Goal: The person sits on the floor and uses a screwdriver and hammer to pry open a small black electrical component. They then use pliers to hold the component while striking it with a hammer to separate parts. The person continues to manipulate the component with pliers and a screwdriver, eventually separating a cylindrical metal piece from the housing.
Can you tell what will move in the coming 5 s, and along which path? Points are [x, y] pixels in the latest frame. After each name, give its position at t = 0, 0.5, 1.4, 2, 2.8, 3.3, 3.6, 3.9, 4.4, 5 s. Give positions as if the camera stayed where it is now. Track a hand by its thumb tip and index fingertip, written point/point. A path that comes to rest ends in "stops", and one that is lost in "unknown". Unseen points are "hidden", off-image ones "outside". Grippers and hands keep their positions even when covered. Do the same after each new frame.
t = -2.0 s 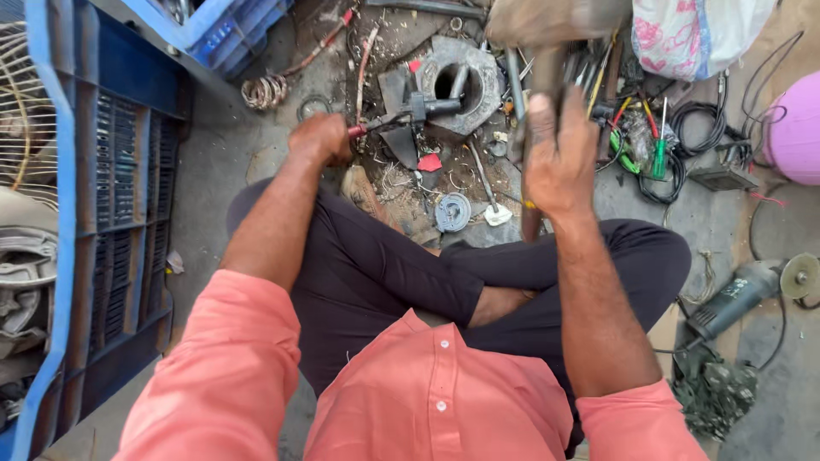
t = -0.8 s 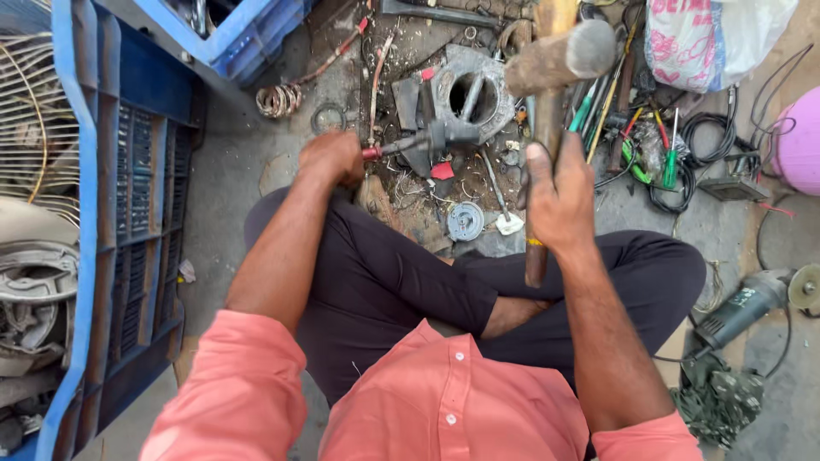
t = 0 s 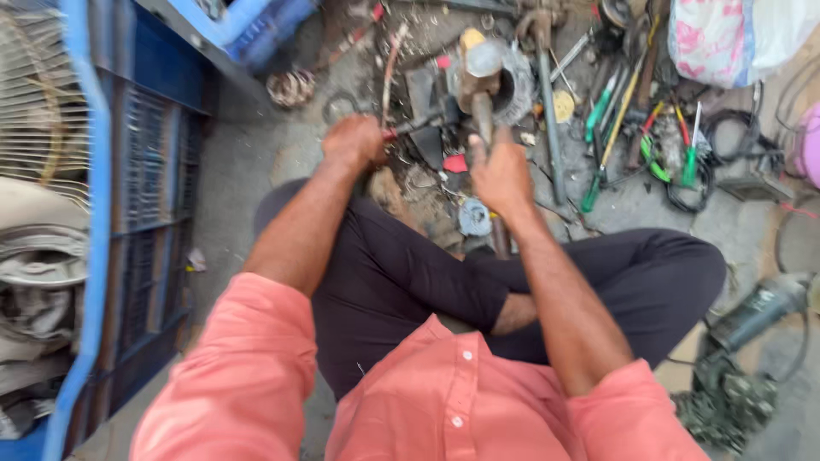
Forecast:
sledge hammer with wooden handle: [484, 128] [504, 138] [585, 87] [626, 83] [581, 183] [579, 171] [583, 172] [594, 171] [582, 169] [582, 169]
red-handled pliers: [402, 129] [412, 113] [410, 117] [408, 117] [422, 120] [409, 133] [404, 128] [415, 108] [418, 105] [404, 77]
dark component with cylindrical metal barrel: [451, 110] [464, 95] [470, 100] [469, 98] [492, 85] [456, 134] [441, 119] [464, 57] [468, 58] outside
left hand: [379, 149]/[371, 136] [393, 140]/[380, 132] [387, 140]/[376, 131] [383, 144]/[373, 134] [425, 156]/[412, 134] [434, 152]/[443, 117] [437, 143]/[435, 118] [439, 131]/[423, 121] [436, 122]/[419, 119] [429, 98]/[412, 104]
right hand: [478, 132]/[496, 133] [495, 150]/[519, 141] [568, 105]/[585, 88] [598, 105]/[602, 91] [560, 173]/[561, 177] [565, 179]/[570, 184] [559, 177]/[574, 187] [567, 177]/[586, 187] [576, 164]/[594, 180] [616, 186]/[639, 183]

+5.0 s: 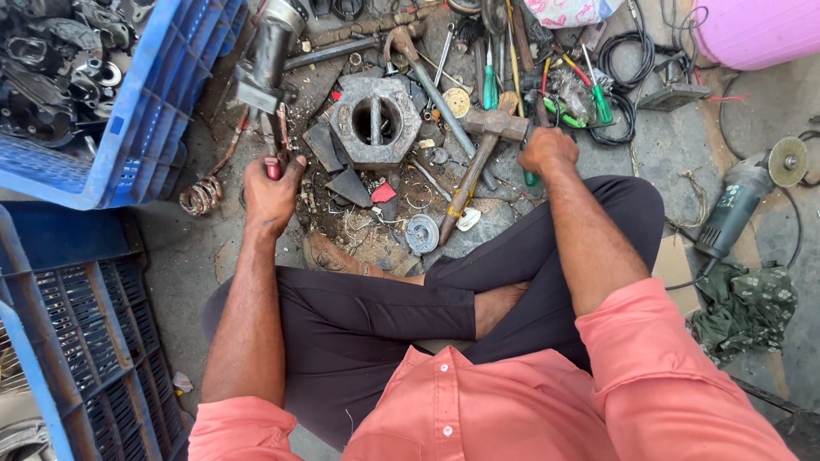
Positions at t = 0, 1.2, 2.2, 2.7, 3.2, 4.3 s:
red-handled pliers: [272, 151] [287, 151] [293, 155] [298, 161] [299, 157] [301, 172]
dark component with cylindrical metal barrel: [269, 61] [306, 76] [317, 87] [332, 102] [341, 103] [353, 147]
long screwdriver with yellow-sleeved shaft: [511, 36] [511, 36] [511, 36] [511, 36] [528, 63] [498, 223]
left hand: [303, 159]/[292, 170] [314, 159]/[298, 168] [321, 162]/[302, 168] [321, 170]/[303, 174] [312, 173]/[295, 170] [312, 175]/[309, 160]
right hand: [520, 157]/[540, 147] [563, 86]/[576, 66] [522, 105]/[538, 114] [516, 96]/[533, 111] [538, 96]/[538, 112] [563, 276]/[547, 232]

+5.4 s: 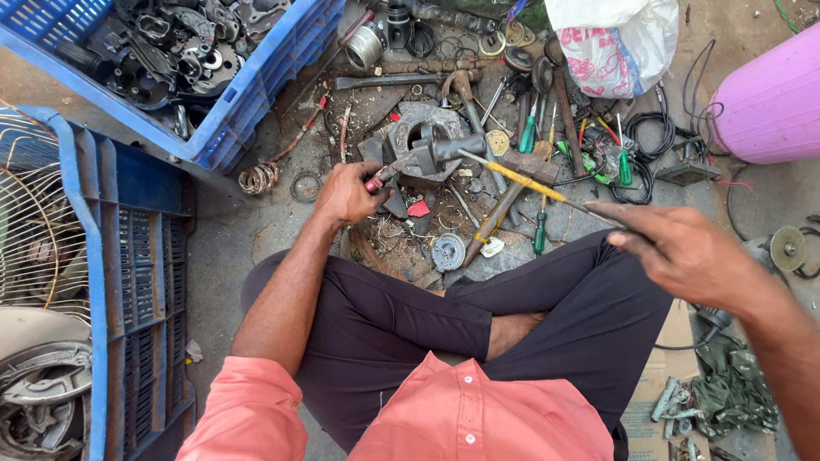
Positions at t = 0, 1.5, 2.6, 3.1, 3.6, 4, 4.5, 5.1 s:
red-handled pliers: [386, 174] [383, 169] [391, 186] [388, 184] [388, 185] [389, 185] [390, 189] [392, 196]
dark component with cylindrical metal barrel: [446, 151] [439, 126] [457, 193] [453, 192] [452, 188] [450, 185] [451, 186] [456, 193]
long screwdriver with yellow-sleeved shaft: [553, 195] [534, 179] [606, 219] [619, 236] [617, 230] [617, 227] [612, 224] [579, 217]
left hand: [390, 194]/[387, 177] [390, 189]/[383, 171] [388, 194]/[386, 176] [368, 192]/[376, 166] [380, 192]/[381, 175] [379, 193]/[385, 179] [384, 197]/[386, 185] [380, 205]/[388, 193]
right hand: [613, 240]/[593, 203] [580, 240]/[563, 195] [708, 261]/[664, 224] [720, 286]/[687, 245] [716, 282]/[679, 240] [718, 278]/[683, 241] [704, 277]/[669, 240] [667, 255]/[620, 220]

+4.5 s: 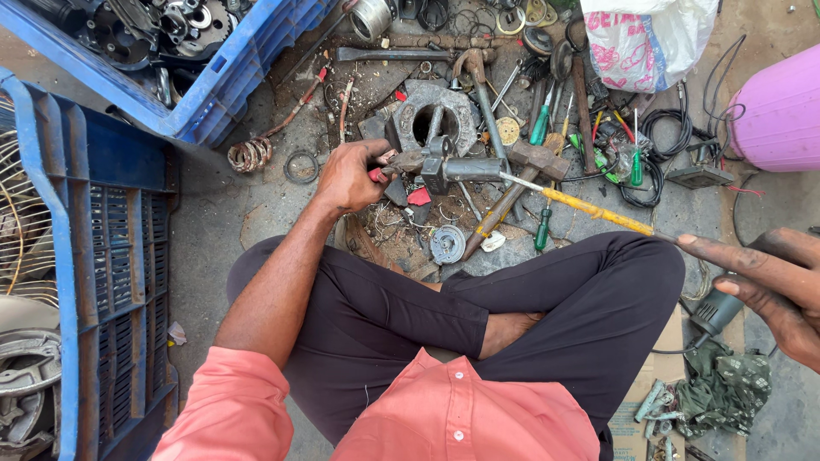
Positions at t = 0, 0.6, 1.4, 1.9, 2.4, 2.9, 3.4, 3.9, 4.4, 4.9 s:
red-handled pliers: [393, 166] [395, 174] [389, 169] [386, 160] [384, 170] [366, 150] [359, 142] [374, 149] stops
dark component with cylindrical metal barrel: [459, 168] [464, 176] [453, 139] [441, 115] [441, 136] [402, 74] [362, 56] [396, 66] [430, 86] [428, 87]
long screwdriver with yellow-sleeved shaft: [625, 222] [592, 212] [551, 189] [539, 170] [555, 160] [474, 166] [488, 174] [500, 152] [521, 151] [527, 150]
left hand: [386, 175]/[389, 162] [381, 183]/[390, 171] [380, 184]/[375, 182] [375, 175]/[371, 165] [366, 179]/[366, 179] [384, 176]/[378, 156] [387, 165]/[371, 162] [395, 174]/[379, 164] [394, 177]/[382, 161] [387, 174]/[371, 160]
right hand: [715, 284]/[684, 243] [682, 260]/[636, 219] [625, 251]/[592, 206] [611, 228]/[581, 183] [649, 196]/[602, 168] [516, 217]/[504, 189] [529, 228]/[522, 196] [566, 209]/[539, 173] [599, 212]/[559, 176] [617, 211]/[575, 173]

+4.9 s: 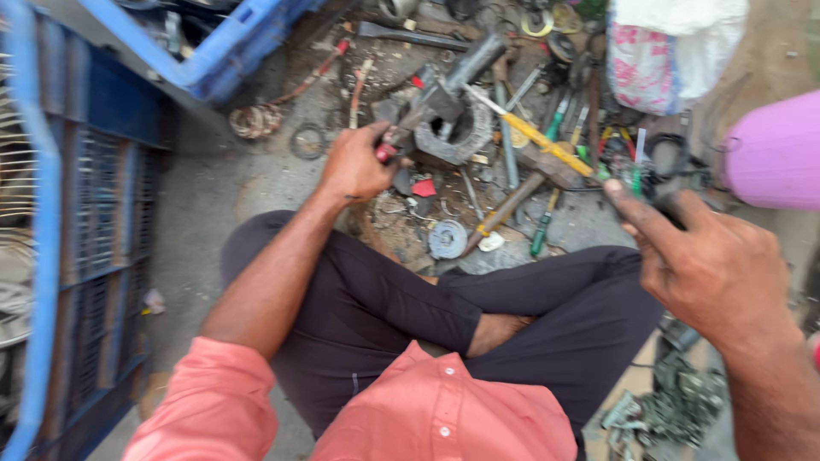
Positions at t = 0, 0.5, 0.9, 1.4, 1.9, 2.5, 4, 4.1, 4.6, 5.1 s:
red-handled pliers: [396, 138] [402, 146] [405, 152] [407, 164] [410, 181] [404, 189] [405, 142] stops
dark component with cylindrical metal barrel: [461, 77] [469, 102] [470, 109] [479, 146] [480, 177] [471, 195] [455, 69] [437, 63] stops
long screwdriver with yellow-sleeved shaft: [564, 156] [578, 155] [577, 166] [591, 161] [590, 189] [574, 218] [538, 186] [534, 182] [524, 165] [537, 153]
left hand: [406, 161]/[391, 145] [388, 163]/[389, 152] [391, 164]/[388, 155] [383, 174]/[392, 162] [386, 183]/[395, 177] [381, 190]/[390, 180] [417, 164]/[405, 158] [414, 161]/[405, 165] [425, 184]/[403, 177] [407, 176]/[396, 164]
right hand: [646, 229]/[612, 186] [674, 220]/[637, 180] [658, 216]/[624, 182] [708, 188]/[647, 155] [661, 207]/[654, 187] [633, 240]/[626, 221] [581, 249]/[583, 216] [577, 246]/[579, 212] [567, 228]/[567, 192] [606, 219]/[595, 182]

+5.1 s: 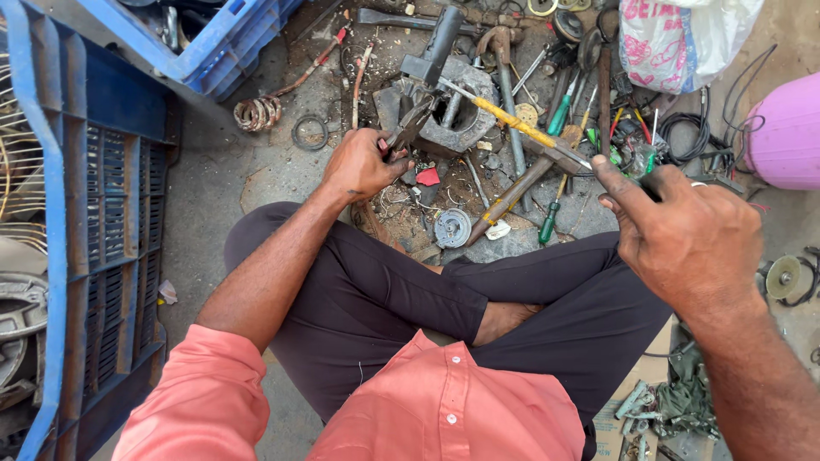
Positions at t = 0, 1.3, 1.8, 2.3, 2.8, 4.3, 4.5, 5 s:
red-handled pliers: [402, 136] [427, 161] [384, 129] [396, 133] [413, 132] [448, 161] [447, 162] [441, 158]
dark component with cylindrical metal barrel: [436, 51] [480, 110] [417, 52] [424, 63] [448, 87] [505, 119] [504, 138] [491, 168]
long screwdriver with yellow-sleeved shaft: [541, 138] [528, 143] [567, 132] [582, 138] [546, 216] [546, 216] [546, 216] hidden
left hand: [410, 166]/[399, 155] [412, 173]/[417, 162] [406, 152]/[395, 144] [415, 150]/[396, 144] [426, 142]/[414, 126] [461, 179]/[461, 151] [455, 178]/[458, 154] [446, 169]/[455, 137]
right hand: [611, 205]/[599, 167] [510, 205]/[506, 185] [540, 186]/[540, 173] [550, 188]/[566, 172] [605, 106]/[600, 98] [537, 125]/[539, 82] [519, 144]/[526, 105] [492, 184]/[505, 143]

